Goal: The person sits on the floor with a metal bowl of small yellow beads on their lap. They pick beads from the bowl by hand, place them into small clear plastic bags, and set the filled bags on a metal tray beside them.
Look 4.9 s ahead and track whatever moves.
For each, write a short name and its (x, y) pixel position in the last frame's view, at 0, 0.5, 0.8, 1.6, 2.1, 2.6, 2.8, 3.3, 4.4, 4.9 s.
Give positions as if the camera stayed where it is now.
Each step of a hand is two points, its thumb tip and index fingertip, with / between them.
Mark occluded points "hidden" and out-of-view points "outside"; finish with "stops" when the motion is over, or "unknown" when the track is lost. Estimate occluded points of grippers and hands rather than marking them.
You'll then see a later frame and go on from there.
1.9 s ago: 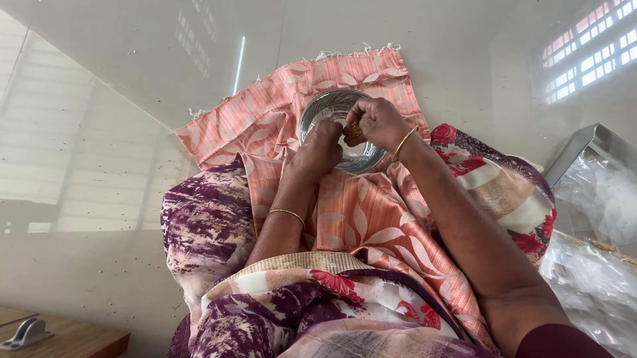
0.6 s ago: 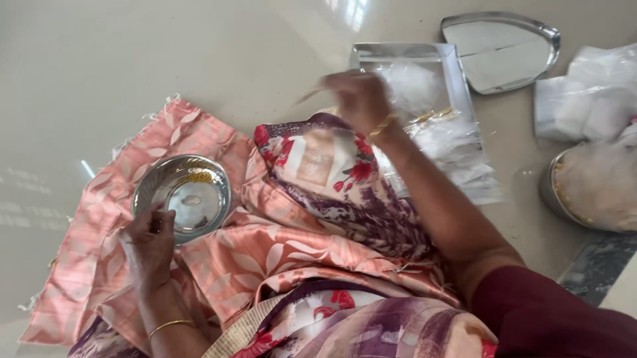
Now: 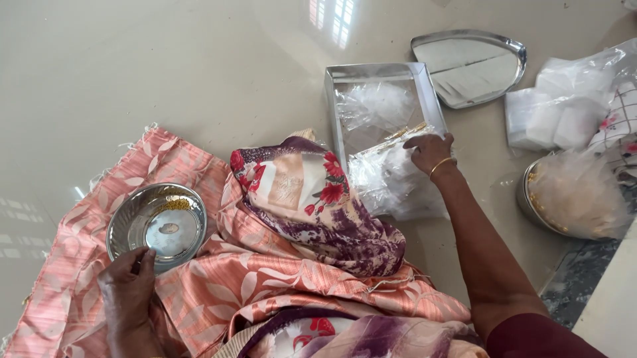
round steel bowl: (157, 227) (157, 227) (157, 227) (157, 227) (157, 227) (157, 227) (157, 227) (157, 227) (157, 227) (171, 221)
small clear plastic bag: hidden hidden hidden (217, 184) (156, 238) (141, 226) (141, 233) (150, 236) (158, 230) (147, 247)
left hand: (154, 253)/(147, 247) (155, 256)/(149, 251) (154, 256)/(148, 250) (145, 238)/(160, 236) (130, 236)/(138, 237) (135, 227)/(97, 239) (144, 225)/(117, 234) (135, 246)/(125, 239) (153, 239)/(123, 220) (108, 238)/(117, 225)
right hand: (419, 153)/(407, 149) (398, 125)/(409, 112) (417, 105)/(421, 104) (213, 163)/(215, 167) (161, 217)/(160, 219) (168, 222)/(181, 219) (164, 237)/(178, 226) (164, 236)/(169, 227) (168, 220)/(164, 214) (174, 193)/(183, 186)

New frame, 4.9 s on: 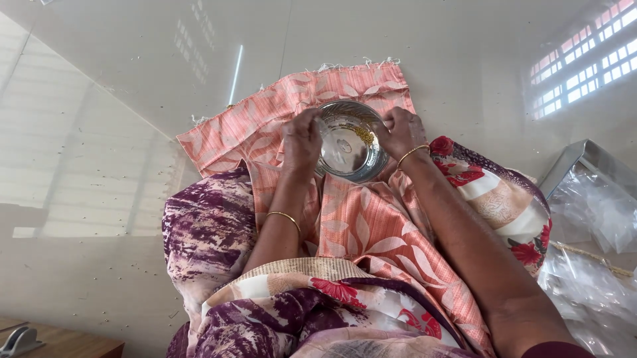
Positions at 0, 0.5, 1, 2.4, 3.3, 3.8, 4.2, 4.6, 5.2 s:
round steel bowl: (347, 140) (356, 115) (357, 122) (506, 119) (343, 166) (336, 163) stops
small clear plastic bag: (328, 145) (326, 142) (352, 147) (498, 221) (339, 145) (341, 162) (348, 168) (348, 162) (341, 161)
handful of small yellow beads: (364, 134) (373, 111) (388, 144) hidden (402, 154) (406, 152) (387, 164) (369, 166) (367, 170)
left hand: (315, 118)/(325, 114) (305, 116)/(310, 112) (334, 160)/(332, 161) (475, 198)/(457, 195) (324, 153)/(324, 149) (321, 158)/(327, 164) (338, 167)/(340, 162) (338, 167)/(340, 166) (320, 149)/(330, 149)
right hand: (372, 123)/(379, 122) (389, 125)/(390, 125) (393, 124)/(395, 129) (452, 124)/(443, 117) (389, 135)/(381, 136) (400, 141)/(385, 137) (380, 154)/(362, 153) (364, 155)/(359, 153) (383, 129)/(396, 144)

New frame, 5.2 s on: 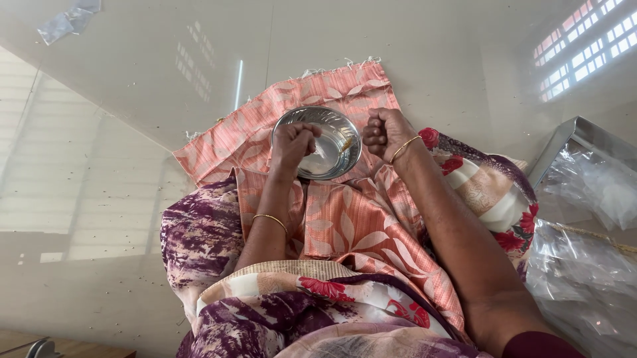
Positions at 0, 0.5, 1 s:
small clear plastic bag: (330, 145) (343, 134) (548, 123)
handful of small yellow beads: (345, 145) (412, 138) (524, 127)
left hand: (309, 135)/(318, 135) (330, 126)/(324, 132) (517, 108)/(538, 100)
right hand: (369, 110)/(383, 122) (361, 103)/(367, 130) (356, 105)/(356, 126)

